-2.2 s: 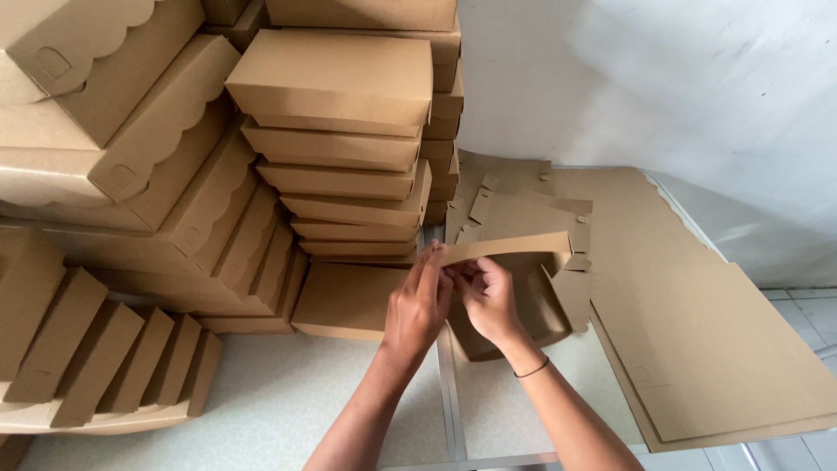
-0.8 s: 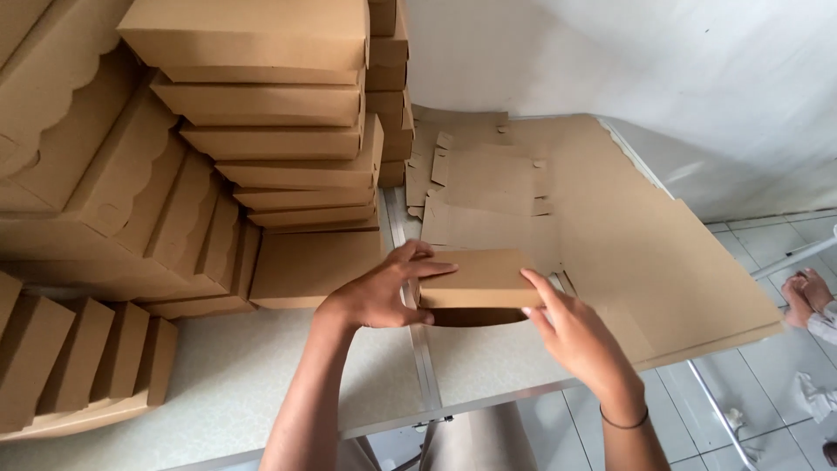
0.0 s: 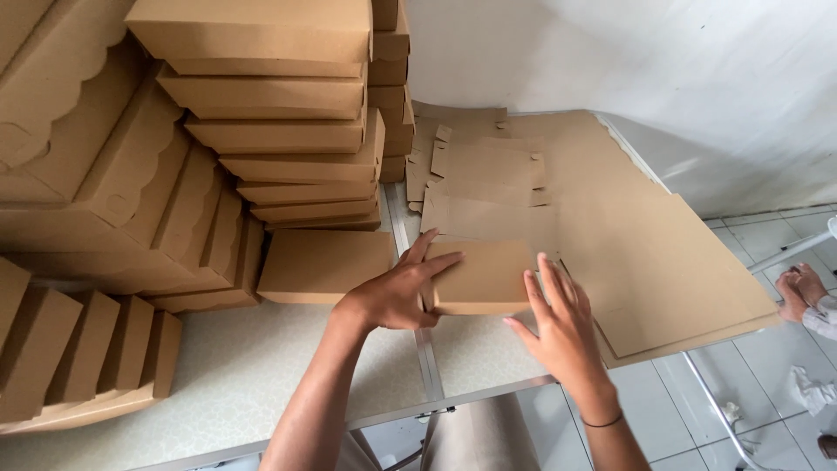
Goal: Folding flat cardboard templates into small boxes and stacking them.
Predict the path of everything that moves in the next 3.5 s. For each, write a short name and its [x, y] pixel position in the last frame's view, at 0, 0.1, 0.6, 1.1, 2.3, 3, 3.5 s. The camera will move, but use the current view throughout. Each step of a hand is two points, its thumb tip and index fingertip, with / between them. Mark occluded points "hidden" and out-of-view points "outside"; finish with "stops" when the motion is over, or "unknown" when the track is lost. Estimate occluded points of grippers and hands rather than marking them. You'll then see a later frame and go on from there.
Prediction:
small brown cardboard box: [480, 276] [479, 275] [443, 234] [438, 229] [426, 243] [414, 221] [401, 214]
left hand: [426, 321]/[456, 257] [436, 320]/[466, 249] [441, 257]/[446, 234] [449, 252]/[452, 241] [439, 279]/[422, 240] [450, 258]/[353, 192] [416, 247]/[362, 207]
right hand: [506, 320]/[525, 270] [484, 317]/[513, 267] [453, 258]/[469, 208] [468, 244]/[461, 214] [423, 286]/[447, 222] [439, 261]/[446, 234] [426, 284]/[441, 238]

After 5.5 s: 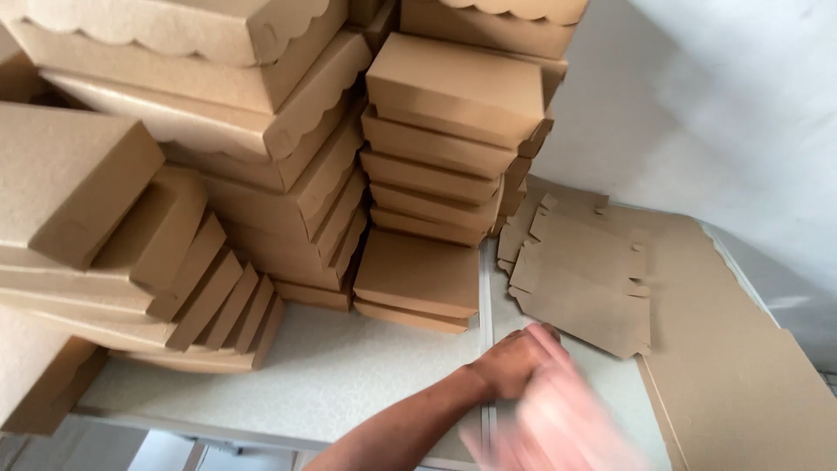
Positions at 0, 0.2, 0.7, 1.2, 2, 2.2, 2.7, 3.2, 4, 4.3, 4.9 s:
brown cardboard box template: [582, 277] [582, 277] [582, 277] [582, 277] [593, 281] [601, 303] [624, 321] [622, 316] [639, 254] [643, 253] [636, 271]
left hand: [548, 366]/[562, 353] [547, 365]/[563, 353] [539, 358]/[547, 348] [532, 339]/[540, 327] [547, 330]/[555, 310] [546, 324]/[551, 319] [559, 340]/[552, 332] [546, 328]/[549, 329] [559, 323]/[559, 322] [550, 306]/[545, 303] [553, 315]/[553, 313]

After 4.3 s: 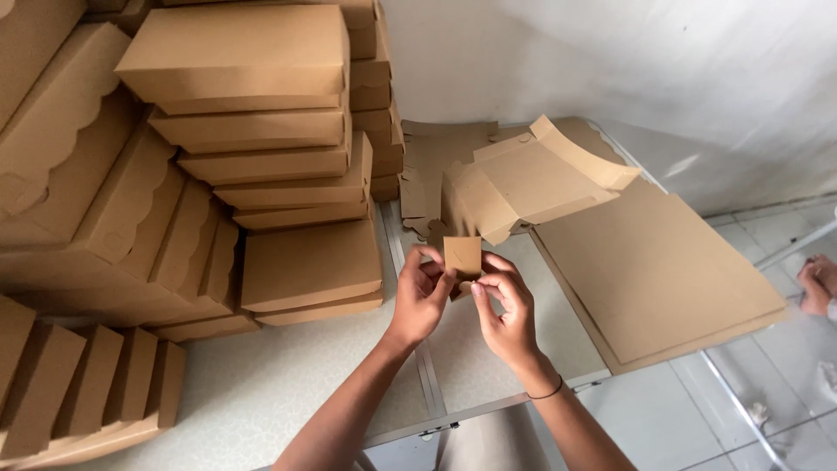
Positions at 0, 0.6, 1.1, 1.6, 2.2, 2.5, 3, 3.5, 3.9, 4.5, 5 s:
brown cardboard box template: [521, 191] [521, 210] [506, 192] [512, 197] [512, 203] [508, 201] [425, 214] [431, 213] [426, 215] [420, 213] [419, 211]
left hand: [455, 271]/[450, 269] [464, 277]/[464, 275] [458, 283]/[457, 286] [459, 279]/[456, 280] [459, 277]/[459, 277] [454, 278]/[454, 274] [445, 274]/[452, 269] [446, 275]/[450, 275] stops
right hand: [475, 284]/[476, 287] [460, 297]/[471, 298] [473, 291]/[482, 299] [476, 287]/[479, 291] [504, 273]/[504, 263] [483, 253]/[508, 225] [482, 255]/[467, 244] [486, 261]/[488, 241] [476, 267]/[483, 253] [472, 264]/[475, 253] [466, 265]/[474, 251]

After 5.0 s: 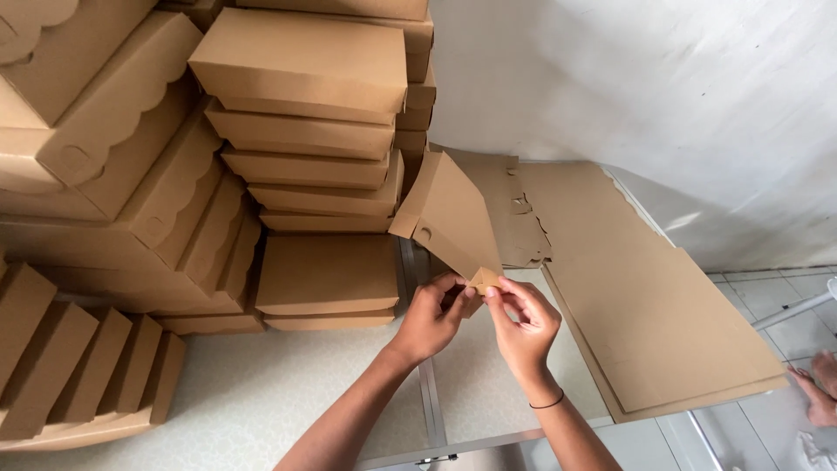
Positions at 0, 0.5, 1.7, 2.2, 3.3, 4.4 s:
brown cardboard box template: [452, 228] [453, 226] [460, 234] [538, 240] [493, 212] [473, 266]
left hand: [468, 288]/[473, 298] [471, 291]/[474, 292] [467, 301]/[486, 301] [448, 285]/[471, 258] [464, 275]/[475, 277] [493, 311]/[491, 325]
right hand: [491, 289]/[502, 276] [490, 290]/[503, 277] [484, 287]/[509, 271] [594, 274]/[583, 274] [538, 295]/[570, 222] [555, 320]/[552, 328]

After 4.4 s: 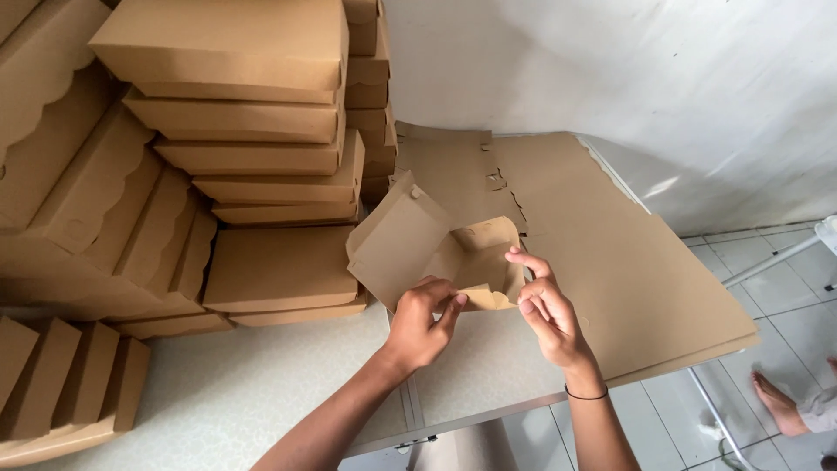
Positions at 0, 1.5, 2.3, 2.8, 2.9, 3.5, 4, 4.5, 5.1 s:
brown cardboard box template: [439, 251] [432, 255] [428, 254] [424, 246] [426, 244] [425, 246] [429, 231] [430, 236] [431, 241]
left hand: [461, 296]/[460, 310] [455, 297]/[461, 297] [447, 287]/[455, 287] [441, 275]/[445, 279] [442, 275]/[446, 275] [444, 279]/[450, 272] [455, 287]/[456, 251] [425, 260]/[421, 228] [441, 268]/[434, 250]
right hand: [522, 302]/[521, 309] [487, 303]/[500, 290] [470, 283]/[487, 265] [457, 273]/[470, 256] [456, 274]/[467, 257] [462, 269]/[469, 261] [442, 289]/[480, 246] [450, 301]/[443, 282] [459, 289]/[457, 285]

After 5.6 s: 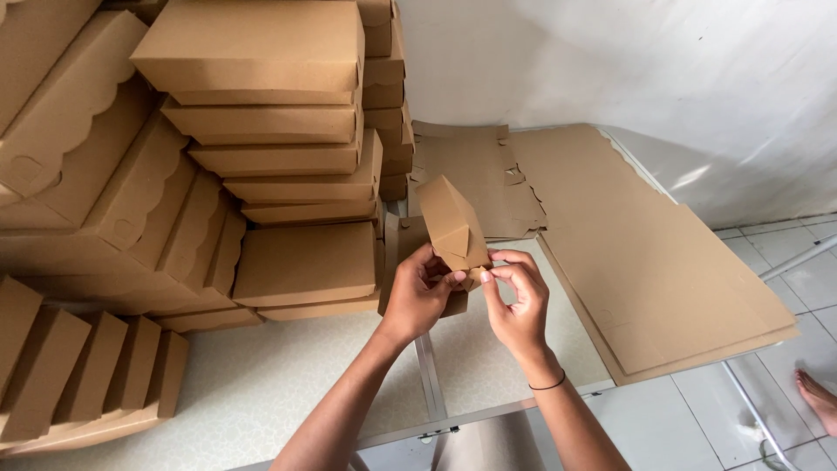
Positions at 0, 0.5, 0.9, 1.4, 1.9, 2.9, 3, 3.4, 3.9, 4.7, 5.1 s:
brown cardboard box template: [442, 241] [444, 242] [443, 242] [496, 236] [528, 251] [462, 224] [457, 225] [461, 219] [456, 225] [459, 222] [464, 224]
left hand: [464, 270]/[459, 262] [464, 272]/[459, 270] [467, 277]/[464, 273] [482, 306]/[487, 327] [435, 284]/[465, 278] [455, 269]/[457, 269] [458, 270]/[459, 273] [460, 268]/[460, 266] [470, 277]/[469, 275] [462, 274]/[468, 268] [492, 273]/[495, 266]
right hand: [483, 271]/[488, 280] [479, 275]/[481, 274] [475, 277]/[479, 273] [597, 260]/[570, 246] [596, 216]/[597, 215] [483, 271]/[476, 266] [484, 270]/[478, 266] [471, 267]/[469, 266] [475, 269]/[473, 270] [478, 265]/[474, 270] [507, 263]/[505, 265]

